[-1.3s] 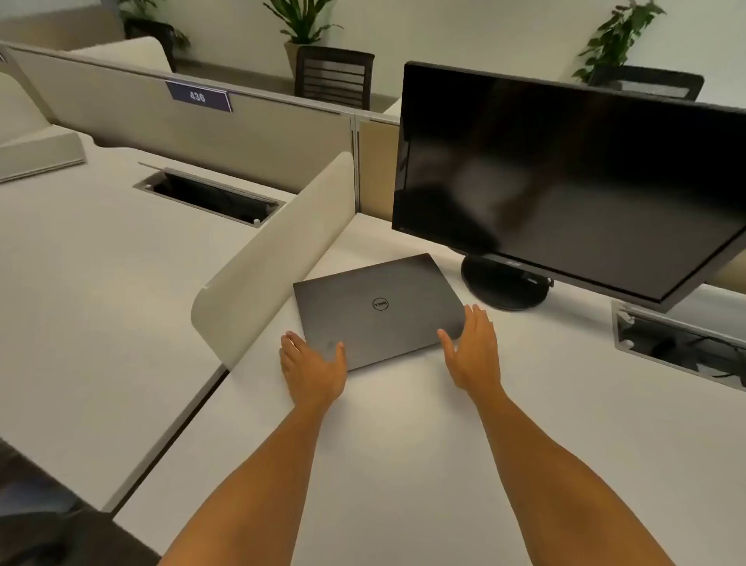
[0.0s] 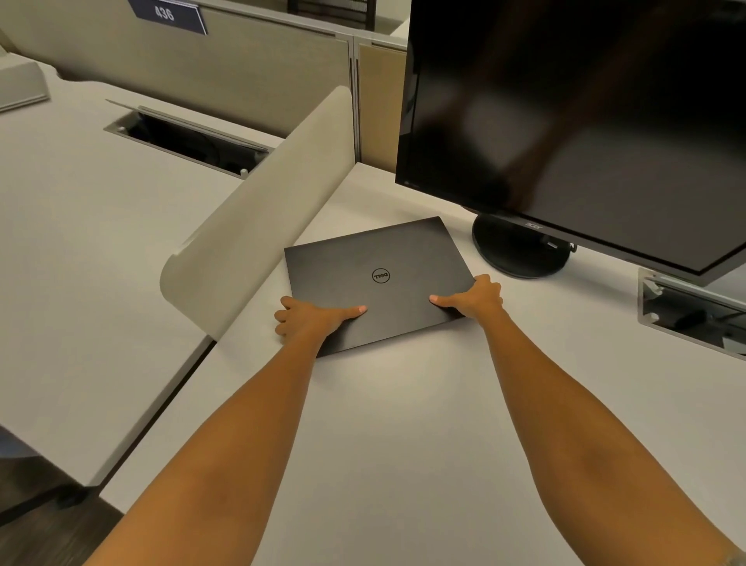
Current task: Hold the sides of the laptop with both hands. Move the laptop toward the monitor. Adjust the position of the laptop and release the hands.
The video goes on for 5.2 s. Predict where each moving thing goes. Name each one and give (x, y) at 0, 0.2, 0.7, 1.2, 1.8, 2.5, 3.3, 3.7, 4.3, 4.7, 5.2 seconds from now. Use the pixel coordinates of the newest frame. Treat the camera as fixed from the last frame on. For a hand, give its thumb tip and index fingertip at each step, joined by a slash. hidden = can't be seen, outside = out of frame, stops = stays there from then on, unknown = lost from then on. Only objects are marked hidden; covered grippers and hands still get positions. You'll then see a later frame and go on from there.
dark gray Dell laptop: (381, 282) (386, 297) (410, 352) (437, 406) (457, 458) (454, 466) (457, 471) (466, 463) (478, 458) (473, 451) (474, 463)
left hand: (362, 308)/(290, 306) (367, 324)/(293, 316) (389, 388)/(313, 366) (408, 458)/(332, 407) (410, 507)/(344, 428) (408, 512)/(361, 392) (402, 564)/(398, 435) (407, 549)/(410, 424) (427, 488)/(387, 378) (448, 464)/(372, 378) (449, 470)/(371, 387)
right hand: (433, 298)/(476, 285) (440, 316)/(483, 299) (470, 377)/(509, 346) (509, 453)/(538, 404) (538, 507)/(575, 494) (522, 521)/(577, 494) (507, 520)/(559, 467) (513, 515)/(568, 469) (530, 507)/(598, 475) (538, 503)/(599, 482) (542, 518)/(593, 493)

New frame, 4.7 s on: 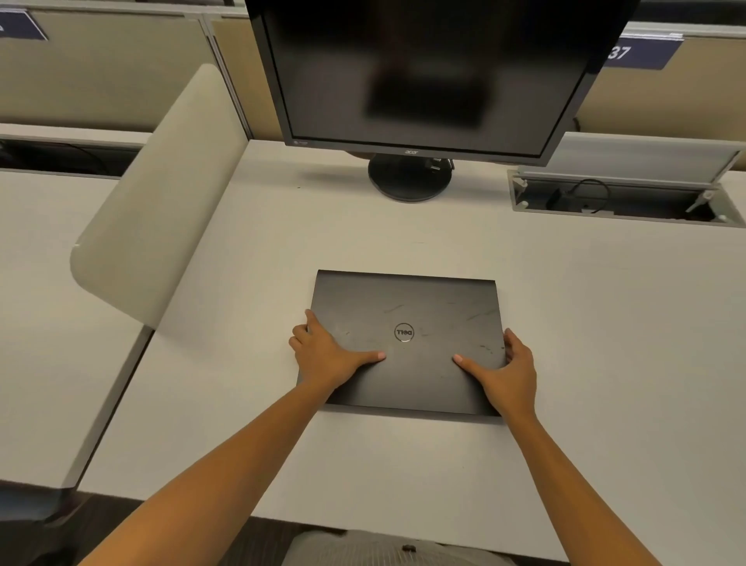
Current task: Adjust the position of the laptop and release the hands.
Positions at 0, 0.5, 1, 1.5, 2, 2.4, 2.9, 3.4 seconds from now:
dark gray Dell laptop: (403, 340) (406, 347) (408, 354) stops
left hand: (384, 354)/(307, 313) (387, 357)/(309, 320) (389, 361)/(310, 323) (389, 364)/(309, 326) (389, 365)/(309, 327) (390, 366)/(310, 330) (390, 366)/(309, 329) (367, 347)/(320, 322)
right hand: (457, 356)/(501, 330) (462, 365)/(497, 337) (464, 372)/(503, 343) (465, 374)/(502, 344) (465, 374)/(500, 345) (466, 375)/(503, 346) (465, 375)/(504, 345) (474, 369)/(513, 339)

